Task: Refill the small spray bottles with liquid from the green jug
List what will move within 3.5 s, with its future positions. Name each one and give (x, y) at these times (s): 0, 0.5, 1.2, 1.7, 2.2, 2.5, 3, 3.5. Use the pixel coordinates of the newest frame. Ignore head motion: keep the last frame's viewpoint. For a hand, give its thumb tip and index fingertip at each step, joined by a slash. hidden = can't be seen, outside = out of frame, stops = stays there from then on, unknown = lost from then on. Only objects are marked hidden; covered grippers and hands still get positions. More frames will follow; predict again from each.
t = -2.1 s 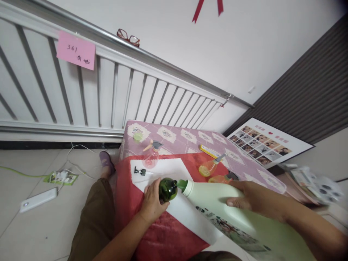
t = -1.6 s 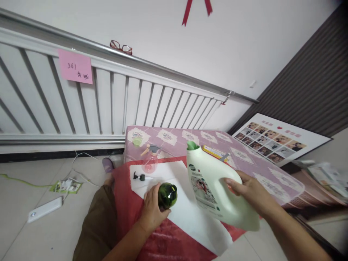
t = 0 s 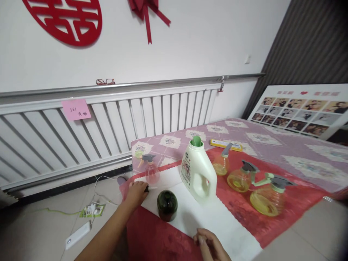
black pump head with tube: (146, 188) (137, 191) hidden hidden (169, 188) (167, 188) (167, 190) (165, 191)
left hand: (146, 192)/(148, 186) (136, 195)/(140, 186) (153, 180)/(158, 182) (171, 200)/(177, 198) (166, 213)/(158, 190) (168, 210)/(161, 190) stops

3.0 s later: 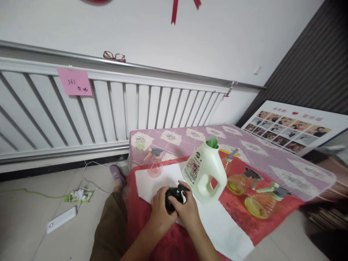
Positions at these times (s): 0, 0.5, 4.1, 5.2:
dark green round bottle: (173, 200) (173, 200) (227, 180) (227, 180)
black pump head with tube: (181, 190) (180, 191) (230, 169) (230, 169)
clear pink spray bottle: (155, 167) (155, 167) (170, 190) (175, 209)
grey and peach trigger spray head: (155, 152) (155, 152) (172, 173) (185, 195)
left hand: (173, 206)/(169, 189) (172, 206)/(168, 189) (174, 198)/(165, 176) (178, 211)/(176, 195)
right hand: (172, 197)/(179, 182) (174, 198)/(184, 182) (202, 233)/(202, 219) (180, 199)/(185, 190)

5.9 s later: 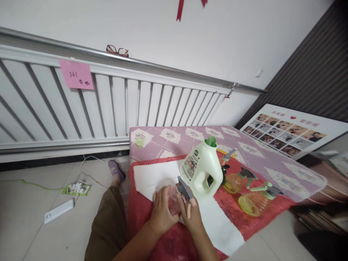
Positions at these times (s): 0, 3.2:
grey and peach trigger spray head: (184, 191) (146, 171)
right hand: (178, 194)/(178, 182) (181, 183)/(184, 172)

